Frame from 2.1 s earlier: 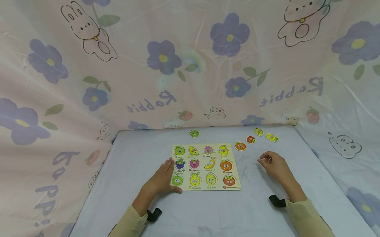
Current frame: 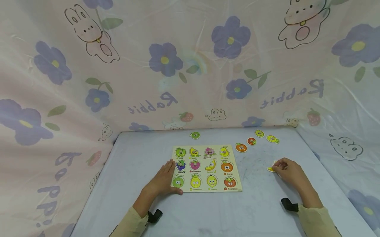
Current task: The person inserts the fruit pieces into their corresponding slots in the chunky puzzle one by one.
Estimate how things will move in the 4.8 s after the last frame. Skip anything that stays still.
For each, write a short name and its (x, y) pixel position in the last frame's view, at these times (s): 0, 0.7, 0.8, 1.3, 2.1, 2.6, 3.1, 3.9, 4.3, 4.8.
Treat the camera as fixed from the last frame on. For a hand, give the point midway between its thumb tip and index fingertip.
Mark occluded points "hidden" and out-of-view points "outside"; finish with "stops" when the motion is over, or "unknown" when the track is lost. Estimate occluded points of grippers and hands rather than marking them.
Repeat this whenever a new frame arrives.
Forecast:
yellow banana puzzle piece: (272, 168) (272, 167) (272, 167) (263, 165) (245, 162) (237, 162) (228, 164) (217, 166) (211, 166) (210, 167)
right hand: (278, 168) (279, 168) (279, 168) (270, 165) (250, 163) (242, 162) (233, 163) (222, 166) (218, 167) (215, 168)

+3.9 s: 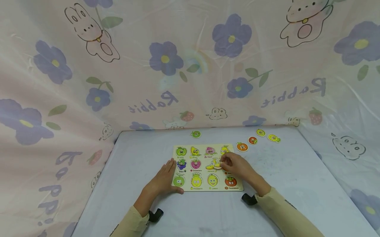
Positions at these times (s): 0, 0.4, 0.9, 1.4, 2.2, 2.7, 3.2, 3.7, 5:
right hand: (223, 165) (218, 167) (216, 167) (215, 167) (215, 167) (218, 168) (226, 165) (238, 157) (247, 147)

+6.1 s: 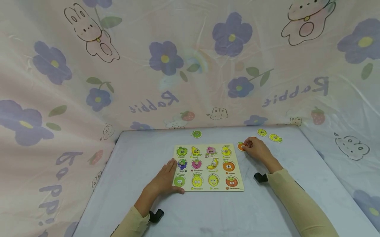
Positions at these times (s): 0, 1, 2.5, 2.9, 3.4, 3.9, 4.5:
round orange fruit puzzle piece: (243, 147) (240, 149) (232, 160) (230, 163) (228, 165) stops
right hand: (246, 147) (245, 149) (236, 160) (233, 163) (231, 166) stops

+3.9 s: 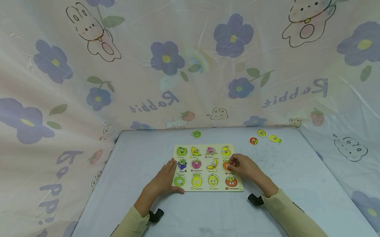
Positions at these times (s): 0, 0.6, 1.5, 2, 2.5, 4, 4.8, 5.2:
right hand: (231, 167) (231, 168) (231, 168) (230, 167) (220, 159) (201, 136) stops

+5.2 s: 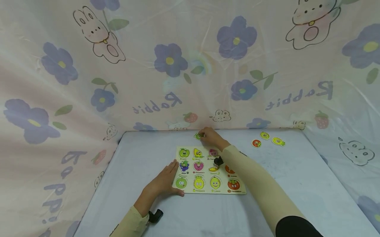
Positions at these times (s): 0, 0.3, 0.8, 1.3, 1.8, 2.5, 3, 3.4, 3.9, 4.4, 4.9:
green watermelon puzzle piece: (200, 136) (201, 138) (202, 140) (202, 140) (200, 140) (196, 148) (193, 157) (191, 164) (188, 172) (184, 178) (182, 181)
right hand: (201, 137) (203, 138) (204, 141) (205, 140) (203, 141) (198, 148) (196, 157) (193, 165) (190, 172) (186, 178) (184, 181)

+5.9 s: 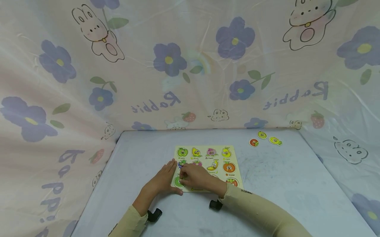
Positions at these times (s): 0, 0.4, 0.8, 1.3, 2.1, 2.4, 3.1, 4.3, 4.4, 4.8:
right hand: (181, 182) (184, 183) (191, 179) (201, 172) (231, 159) (243, 153) (264, 143) (279, 138) stops

